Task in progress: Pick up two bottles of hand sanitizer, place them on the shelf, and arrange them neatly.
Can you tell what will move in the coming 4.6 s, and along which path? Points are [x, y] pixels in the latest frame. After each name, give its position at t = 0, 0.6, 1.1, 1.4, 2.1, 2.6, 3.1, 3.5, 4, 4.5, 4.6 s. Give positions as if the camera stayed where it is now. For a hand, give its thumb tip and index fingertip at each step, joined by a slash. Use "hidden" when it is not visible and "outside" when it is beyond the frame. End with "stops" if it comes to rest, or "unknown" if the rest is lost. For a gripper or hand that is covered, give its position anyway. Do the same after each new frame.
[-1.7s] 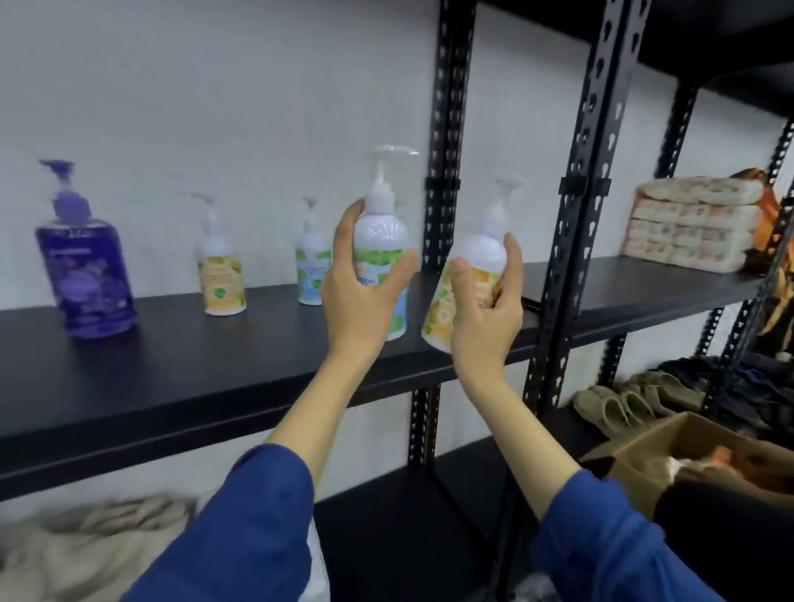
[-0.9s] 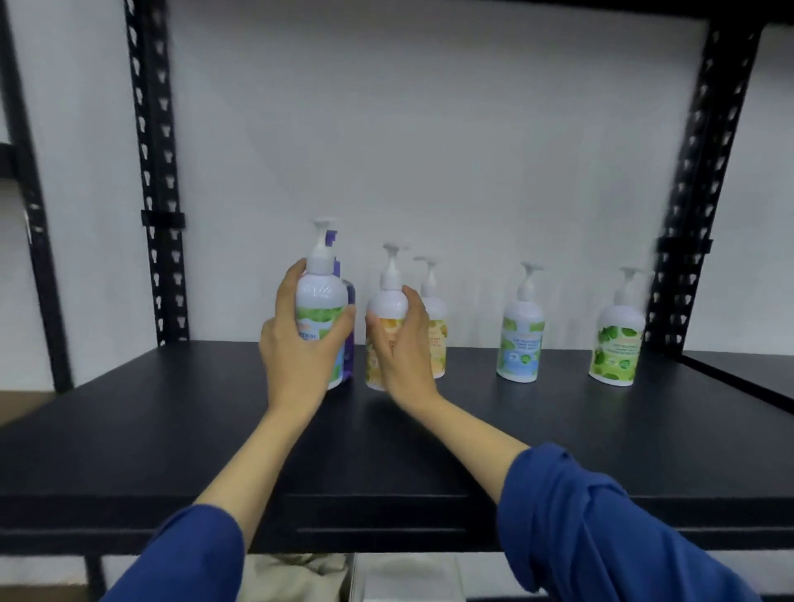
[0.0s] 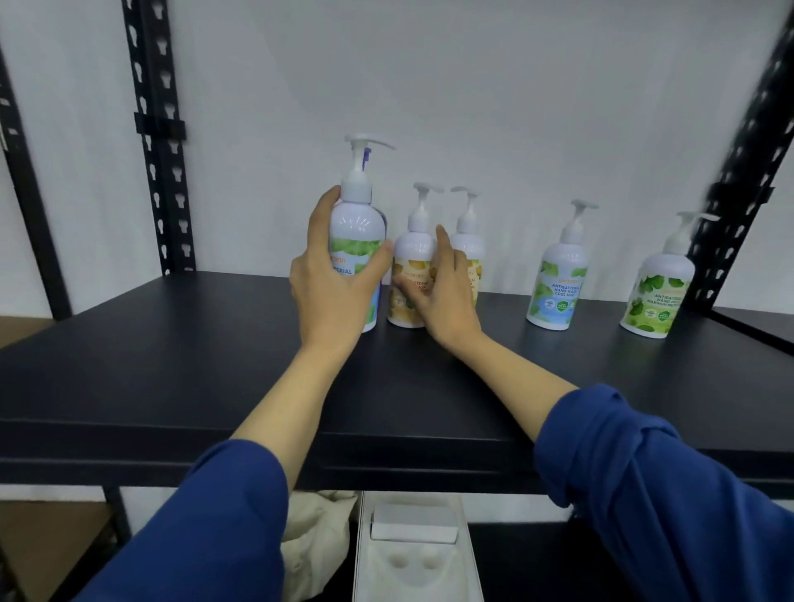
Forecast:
white pump bottle with blue label: [356, 252] [361, 253] [364, 257] [363, 259] [430, 265] [543, 262] [520, 275] [516, 275] stops
left hand: [389, 244]/[342, 192] [395, 247]/[350, 193] [395, 251]/[353, 195] [397, 249]/[353, 195] [466, 249]/[418, 199] [577, 254]/[540, 209] [554, 269]/[517, 232] [530, 305]/[497, 242] [528, 307]/[500, 239] [532, 307]/[488, 255] [534, 308]/[491, 257]
right hand: [397, 275]/[438, 225] [395, 284]/[436, 232] [399, 281]/[438, 231] [400, 281]/[437, 232] [597, 369]/[600, 374] [687, 409]/[653, 405] [685, 409]/[652, 404] [692, 409]/[656, 402] stops

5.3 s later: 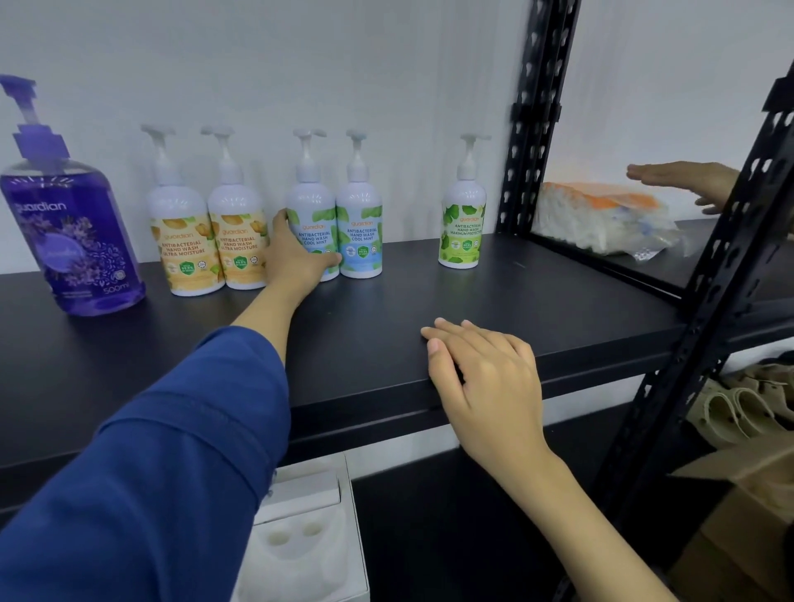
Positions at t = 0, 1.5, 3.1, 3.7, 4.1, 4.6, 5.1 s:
white pump bottle with blue label: hidden outside outside outside outside outside [477, 343]
white pump bottle with blue label: hidden outside outside outside outside outside [707, 374]
left hand: [340, 258]/[294, 216] outside outside outside outside outside [526, 305]/[405, 172]
right hand: [441, 337]/[426, 335] outside outside outside outside outside [655, 324]/[769, 253]

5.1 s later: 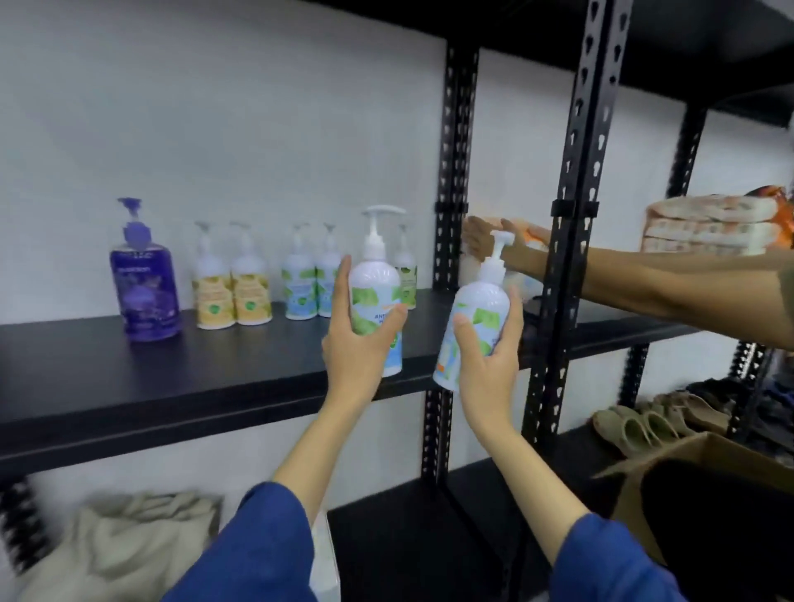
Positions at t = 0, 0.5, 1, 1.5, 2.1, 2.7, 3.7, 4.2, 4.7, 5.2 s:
white pump bottle with blue label: [375, 308] [282, 269] [283, 273] [288, 275] [284, 276] [284, 277] [284, 277] [285, 278] [285, 278] [294, 280]
white pump bottle with blue label: [474, 328] [351, 274] [338, 288] [336, 288] [338, 289] [335, 288] [339, 287] stops
left hand: [405, 304]/[352, 252] [305, 266]/[257, 227] [302, 273]/[258, 234] [306, 279]/[267, 237] [303, 278]/[263, 237] [302, 277]/[260, 237] [303, 279]/[264, 238] [304, 279]/[264, 239] [304, 279]/[263, 238] [313, 275]/[272, 248]
right hand: [459, 311]/[507, 283] [332, 264]/[360, 242] [315, 296]/[348, 261] [309, 310]/[345, 266] [326, 310]/[361, 265] [327, 319]/[341, 261] [330, 319]/[345, 259] [330, 319]/[345, 258] [328, 319]/[346, 257] [345, 347]/[345, 338]

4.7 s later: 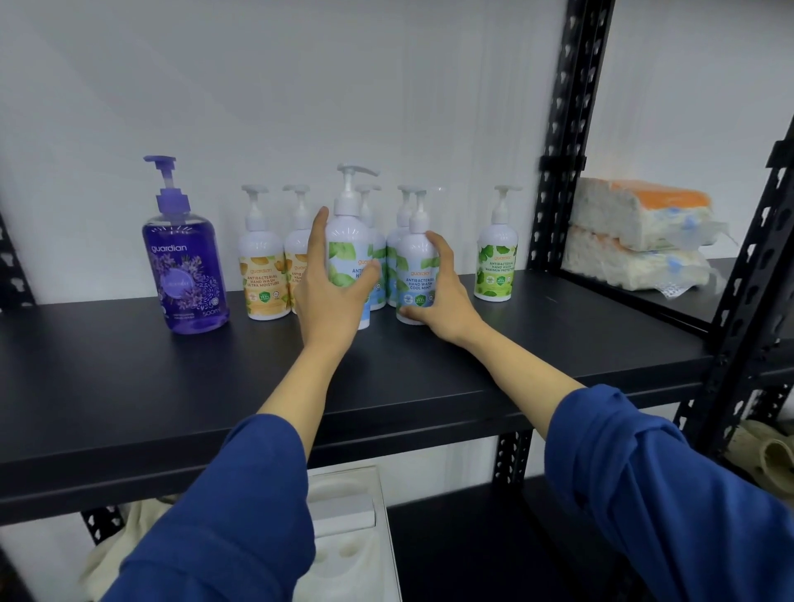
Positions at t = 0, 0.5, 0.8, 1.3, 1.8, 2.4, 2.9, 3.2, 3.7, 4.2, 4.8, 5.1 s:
white pump bottle with blue label: [347, 262] [359, 263] [356, 270] [368, 274] stops
left hand: [372, 262]/[321, 206] [383, 257]/[333, 219] [382, 269]/[339, 232] [405, 297]/[354, 233] [393, 302]/[355, 234] [392, 302]/[358, 229] [391, 307]/[336, 244] [399, 314]/[371, 290] [586, 457]/[564, 423] outside outside outside
right hand: [400, 313]/[426, 232] [427, 361]/[425, 343] [443, 366]/[437, 362] [445, 367]/[436, 367] [447, 366]/[440, 363] [449, 366]/[441, 362] [449, 366]/[438, 358] [444, 366]/[437, 366] [662, 505]/[635, 468] outside outside outside

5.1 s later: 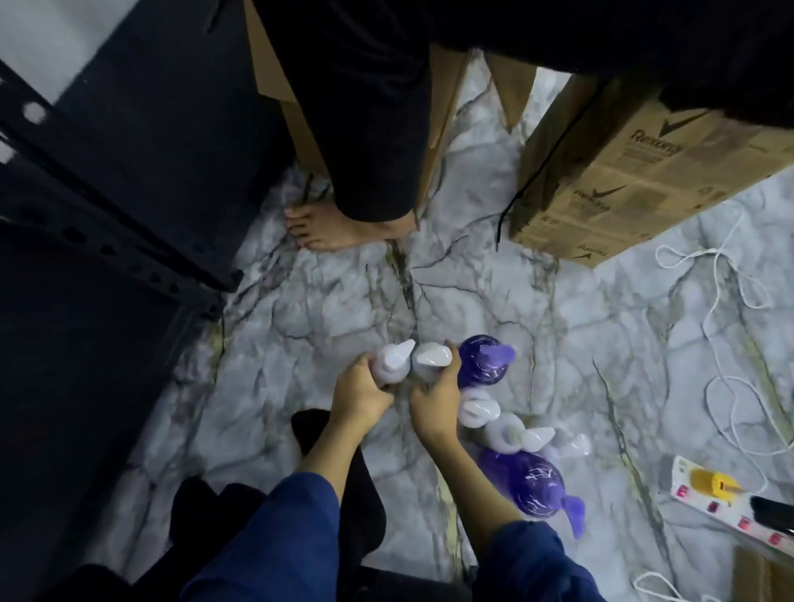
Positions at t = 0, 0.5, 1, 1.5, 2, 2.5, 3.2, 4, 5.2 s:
white pump bottle with yellow label: [388, 366] [379, 364] [361, 332] [168, 328] hidden hidden hidden hidden hidden
white pump bottle with green label: [429, 364] [414, 383] [418, 351] [378, 312] hidden hidden hidden hidden hidden
left hand: [389, 395]/[378, 362] [392, 378]/[374, 340] [379, 360]/[360, 315] [288, 311]/[145, 167] unknown
right hand: [418, 382]/[427, 347] [399, 389]/[411, 377] [385, 374]/[414, 347] [325, 320]/[450, 216] unknown

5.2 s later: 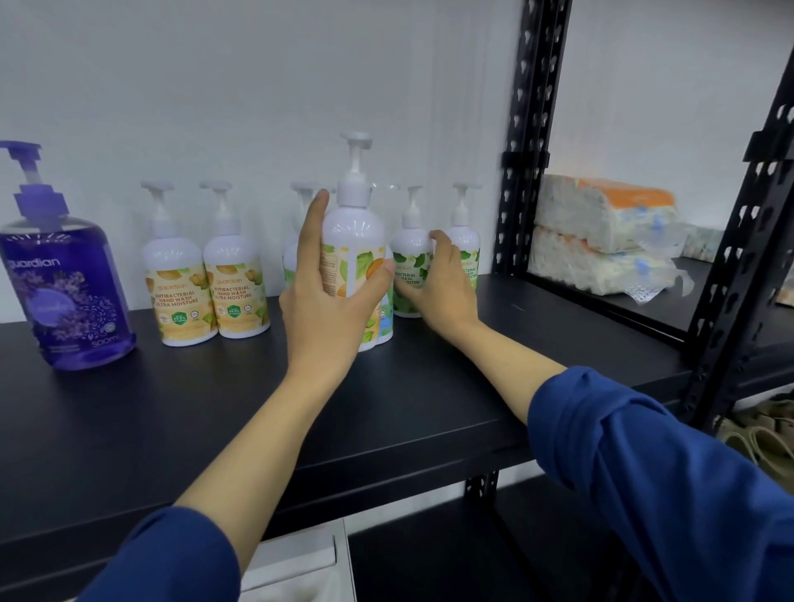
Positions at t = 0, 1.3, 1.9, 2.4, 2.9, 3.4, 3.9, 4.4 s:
white pump bottle with yellow label: [354, 262] [346, 264] [332, 267] [238, 300] [229, 303] [228, 297] stops
left hand: [387, 266]/[327, 195] [380, 266]/[319, 198] [369, 264]/[304, 200] [280, 294]/[208, 227] [266, 307]/[205, 255] [262, 303]/[195, 242] [259, 302]/[181, 239] [270, 326]/[200, 246]
right hand: [392, 276]/[430, 234] [410, 281]/[437, 233] [437, 308]/[443, 273] [314, 410]/[340, 420] [300, 428]/[317, 408] [310, 427]/[321, 427] [310, 424]/[320, 419] [311, 424]/[321, 415]

